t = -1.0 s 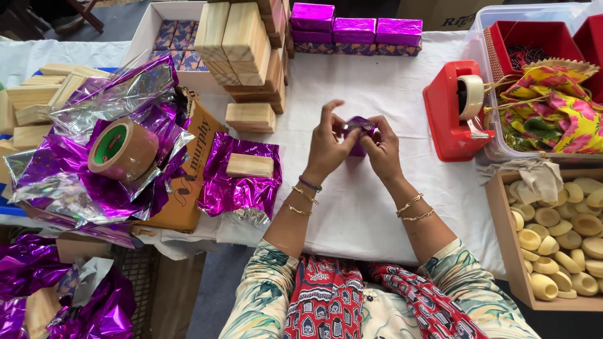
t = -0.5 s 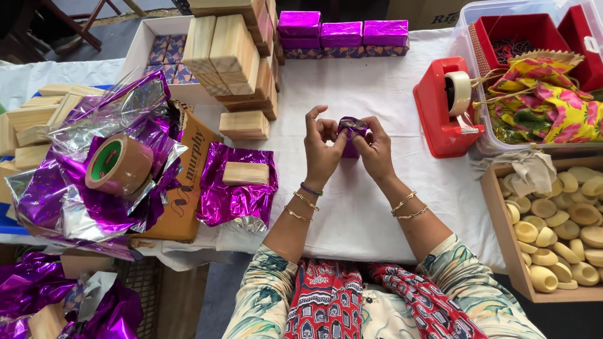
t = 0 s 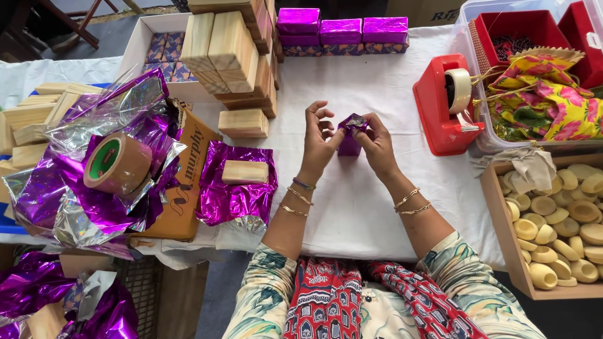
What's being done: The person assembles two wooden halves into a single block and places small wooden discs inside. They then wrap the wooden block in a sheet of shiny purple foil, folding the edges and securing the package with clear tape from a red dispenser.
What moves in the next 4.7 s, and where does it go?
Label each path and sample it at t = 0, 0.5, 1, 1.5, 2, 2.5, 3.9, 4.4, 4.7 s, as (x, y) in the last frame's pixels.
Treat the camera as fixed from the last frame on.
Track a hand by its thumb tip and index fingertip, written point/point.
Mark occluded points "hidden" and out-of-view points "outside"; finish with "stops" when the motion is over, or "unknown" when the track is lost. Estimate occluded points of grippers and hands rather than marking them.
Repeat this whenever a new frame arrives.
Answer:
left hand: (342, 129)/(329, 105) (345, 130)/(336, 112) (346, 129)/(335, 113) (346, 131)/(346, 110) (345, 130)/(348, 121) (346, 135)/(346, 131) (354, 143)/(349, 134) stops
right hand: (355, 130)/(356, 127) (356, 120)/(346, 106) (351, 130)/(370, 111) (361, 128)/(356, 129) (357, 131)/(355, 120) (354, 139)/(354, 130) (361, 139)/(358, 132) (476, 120)/(481, 119) (468, 122)/(477, 119)

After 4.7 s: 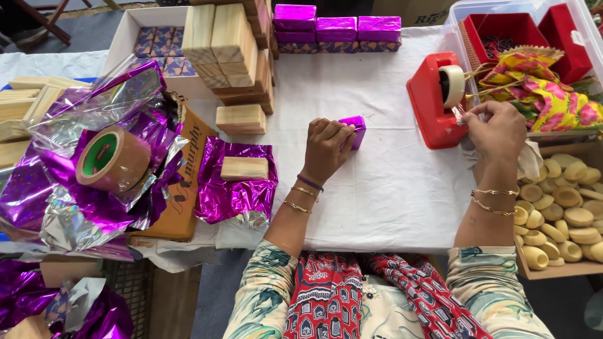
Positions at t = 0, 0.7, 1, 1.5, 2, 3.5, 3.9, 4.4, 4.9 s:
strip of clear tape: hidden (466, 106) (467, 109) (462, 117) (460, 116) (364, 122) stops
left hand: (355, 135)/(353, 128) (354, 135)/(352, 128) (354, 134)/(351, 128) (355, 135)/(353, 128) (354, 134)/(353, 128) (354, 134)/(353, 127) (356, 134)/(353, 128) (353, 135)/(354, 127) (347, 135)/(344, 120)
right hand: (467, 116)/(474, 114) (472, 106)/(473, 110) (473, 111)/(477, 106) (473, 124)/(478, 125) (468, 129)/(470, 132) (363, 129)/(376, 124) (362, 128)/(374, 127) (368, 137)/(371, 136) (358, 128)/(381, 125)

